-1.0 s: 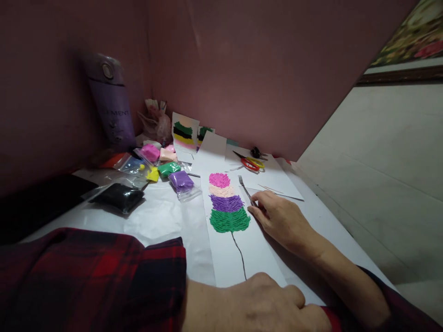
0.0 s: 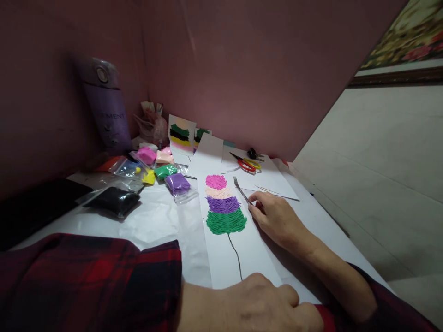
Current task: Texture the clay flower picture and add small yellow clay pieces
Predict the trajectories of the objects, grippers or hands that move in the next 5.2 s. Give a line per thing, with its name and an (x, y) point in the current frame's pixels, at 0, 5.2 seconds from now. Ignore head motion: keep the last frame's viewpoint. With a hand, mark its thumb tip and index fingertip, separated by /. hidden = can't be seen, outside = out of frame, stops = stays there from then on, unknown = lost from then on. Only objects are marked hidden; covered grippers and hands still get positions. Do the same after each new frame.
left hand: outside (145, 158)/(144, 157)
right hand: (253, 205)/(248, 204) (246, 196)/(243, 201)

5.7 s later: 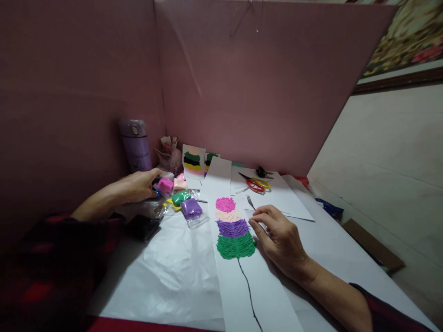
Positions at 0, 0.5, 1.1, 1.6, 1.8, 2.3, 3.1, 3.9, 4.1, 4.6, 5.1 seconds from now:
clear plastic bag of yellow clay: (169, 203) (169, 203) (241, 204) (250, 213) (250, 214) (238, 209) (237, 203) (239, 206) (236, 205) (231, 209) (231, 213)
left hand: (158, 197)/(169, 178) (165, 191)/(178, 183) (231, 185)/(229, 176) (240, 208)/(235, 213) (241, 210)/(234, 216) (246, 229)/(246, 237) (237, 221)/(239, 232) (226, 200)/(225, 193) (238, 206)/(234, 210) (246, 217)/(237, 214) (248, 225)/(237, 216)
right hand: (254, 220)/(251, 225) (253, 219)/(251, 225) (245, 199)/(249, 207) (254, 208)/(259, 216) (256, 208)/(259, 213) (254, 227)/(247, 231) (252, 231)/(240, 210) (249, 222)/(239, 209) (247, 227)/(237, 210) (245, 231)/(232, 208) (245, 233)/(228, 212)

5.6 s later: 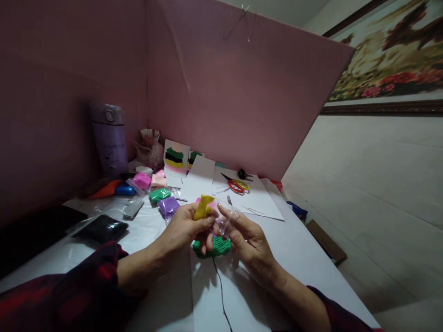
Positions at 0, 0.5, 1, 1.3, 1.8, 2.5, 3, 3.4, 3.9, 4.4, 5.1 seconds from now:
clear plastic bag of yellow clay: (210, 211) (211, 214) (213, 222) (213, 223) (214, 223) (214, 224) (214, 224) (213, 224) (215, 219) (212, 216) (210, 218)
left hand: (223, 217)/(218, 224) (226, 215)/(218, 224) (219, 203)/(217, 213) (219, 205)/(218, 216) (222, 209)/(220, 218) (222, 210)/(221, 214) (222, 209)/(222, 215) (220, 209)/(217, 217) (217, 206)/(213, 216) (219, 203)/(216, 214) (216, 214)/(214, 233)
right hand: (225, 224)/(215, 205) (228, 231)/(216, 209) (231, 234)/(213, 211) (230, 232)/(213, 217) (228, 227)/(217, 212) (228, 227)/(217, 213) (229, 227)/(215, 216) (226, 230)/(211, 212) (229, 225)/(214, 211) (227, 227)/(213, 208) (223, 246)/(215, 216)

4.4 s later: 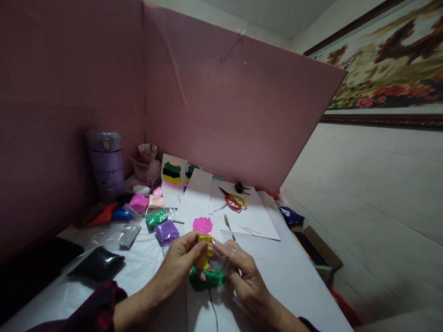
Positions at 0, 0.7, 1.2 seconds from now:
left hand: (216, 241)/(213, 247) (213, 252)/(211, 266) (212, 247)/(208, 266)
right hand: (224, 263)/(211, 245) (220, 285)/(212, 254) (233, 276)/(216, 253)

